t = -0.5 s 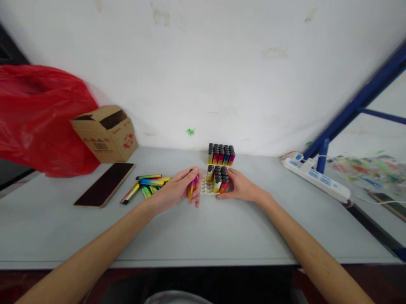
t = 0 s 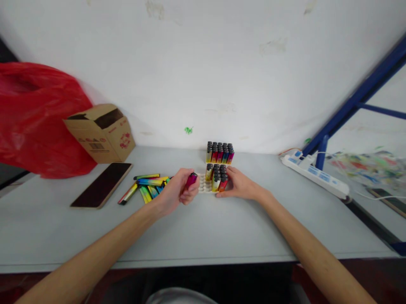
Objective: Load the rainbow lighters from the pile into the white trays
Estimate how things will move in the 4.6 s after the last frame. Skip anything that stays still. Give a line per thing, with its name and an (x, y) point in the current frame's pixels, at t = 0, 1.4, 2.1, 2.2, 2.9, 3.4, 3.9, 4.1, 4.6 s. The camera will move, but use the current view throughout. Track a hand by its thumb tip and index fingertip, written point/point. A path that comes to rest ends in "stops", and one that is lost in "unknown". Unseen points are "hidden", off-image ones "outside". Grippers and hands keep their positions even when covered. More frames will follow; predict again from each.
purple-yellow lighter: (190, 182) (209, 176) stops
red-yellow lighter: (179, 186) (179, 186) (179, 186) (179, 186) (180, 184) (174, 158) (191, 172) (192, 172) (187, 179)
left hand: (196, 172)/(189, 189) (209, 179)/(211, 175) (192, 171)/(191, 165) (182, 171)/(181, 169) (186, 192)/(180, 174) (181, 165)/(177, 151) (198, 175)/(189, 151) (201, 174)/(199, 168) (194, 168)/(190, 184)

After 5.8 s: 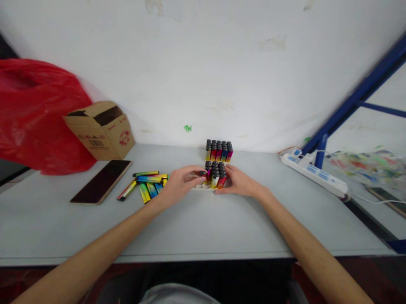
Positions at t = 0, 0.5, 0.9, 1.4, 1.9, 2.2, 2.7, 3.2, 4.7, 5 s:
blue-yellow lighter: (148, 179) (148, 179) (146, 178) (143, 177) (176, 156) (189, 157) (193, 174) (195, 176) (210, 181) (210, 181)
left hand: (206, 179)/(207, 174) (209, 181)/(211, 169) (166, 170)/(166, 166) (158, 177)/(154, 175) (181, 151)/(179, 155) (196, 151)/(193, 163) (198, 167)/(193, 182) (201, 165)/(201, 176) (170, 167)/(168, 166) (157, 176)/(158, 171)

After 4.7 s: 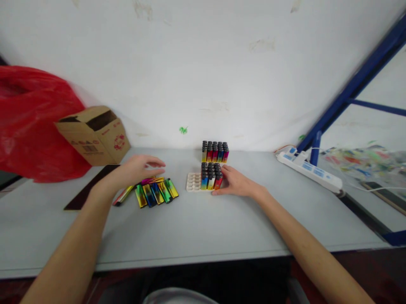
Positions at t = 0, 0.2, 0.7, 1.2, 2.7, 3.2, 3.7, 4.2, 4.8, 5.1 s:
green-yellow lighter: hidden (145, 175) (154, 160) (179, 169) (183, 174) (188, 170) (198, 173) stops
left hand: (166, 171)/(164, 169) (153, 180)/(155, 175) (163, 166)/(164, 160) (191, 168)/(184, 179) (193, 173)/(186, 184) (194, 171)/(191, 175) (196, 172)/(198, 169) (197, 173)/(199, 169) (159, 167)/(157, 167) (136, 182)/(126, 180)

